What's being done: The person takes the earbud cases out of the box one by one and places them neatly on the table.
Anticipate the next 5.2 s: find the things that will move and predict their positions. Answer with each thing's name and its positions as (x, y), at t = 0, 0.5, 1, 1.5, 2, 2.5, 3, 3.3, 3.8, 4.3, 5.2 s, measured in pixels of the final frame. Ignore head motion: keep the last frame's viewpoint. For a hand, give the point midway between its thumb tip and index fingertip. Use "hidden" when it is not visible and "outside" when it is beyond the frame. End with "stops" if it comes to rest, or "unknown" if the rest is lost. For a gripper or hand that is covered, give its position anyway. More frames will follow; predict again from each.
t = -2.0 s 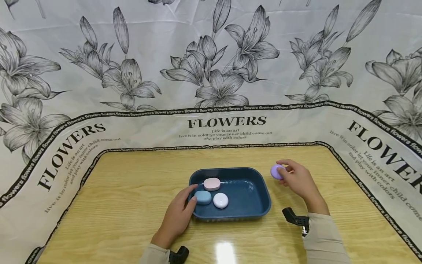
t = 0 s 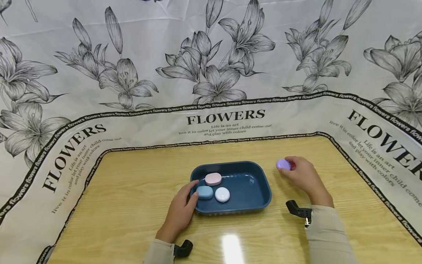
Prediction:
purple round earbud case: (284, 165) (276, 171) (274, 173) (276, 173) stops
right hand: (288, 164) (279, 169) (277, 172) (279, 172) (281, 171) (280, 167) (273, 159) (270, 158) (263, 161) (258, 162) (245, 171)

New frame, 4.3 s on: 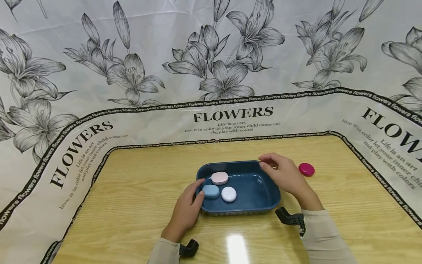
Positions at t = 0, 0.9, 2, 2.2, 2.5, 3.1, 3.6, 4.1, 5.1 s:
right hand: (266, 161) (253, 170) (236, 191) (236, 195) (235, 197) (235, 195) (232, 195) (235, 195) (238, 198)

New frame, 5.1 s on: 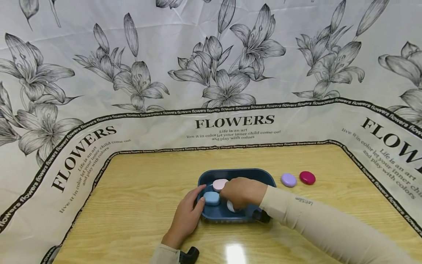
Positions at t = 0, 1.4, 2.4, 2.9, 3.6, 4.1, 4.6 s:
white round earbud case: (233, 205) (238, 186) (252, 180) (264, 184) (280, 184) (293, 185) (304, 184)
right hand: (237, 204) (241, 185) (257, 177) (270, 181) (285, 181) (299, 179) (310, 179)

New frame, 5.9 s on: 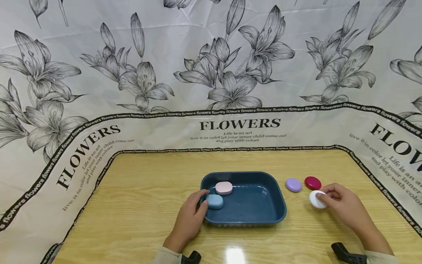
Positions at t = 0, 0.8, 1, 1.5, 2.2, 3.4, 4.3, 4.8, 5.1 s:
right hand: (323, 193) (327, 195) (326, 194) (327, 194) (325, 194) (328, 192) (334, 190) (334, 186) (331, 186)

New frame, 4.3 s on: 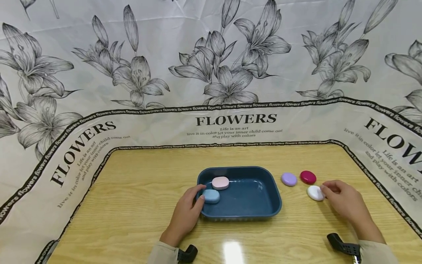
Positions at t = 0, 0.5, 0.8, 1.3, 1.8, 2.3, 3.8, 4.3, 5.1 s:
right hand: (328, 184) (329, 180) (326, 180) (310, 176) (296, 172) (284, 173) (247, 169) (242, 170) (228, 176)

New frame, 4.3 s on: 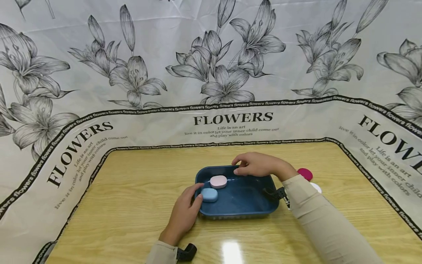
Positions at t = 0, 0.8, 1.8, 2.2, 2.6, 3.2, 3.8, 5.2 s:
light pink earbud case: (218, 181) (218, 181) (217, 182) (217, 182) (218, 184) (219, 185) (220, 188) (224, 189)
right hand: (239, 169) (226, 175) (217, 180) (218, 181) (218, 182) (220, 186) (221, 187) (226, 189)

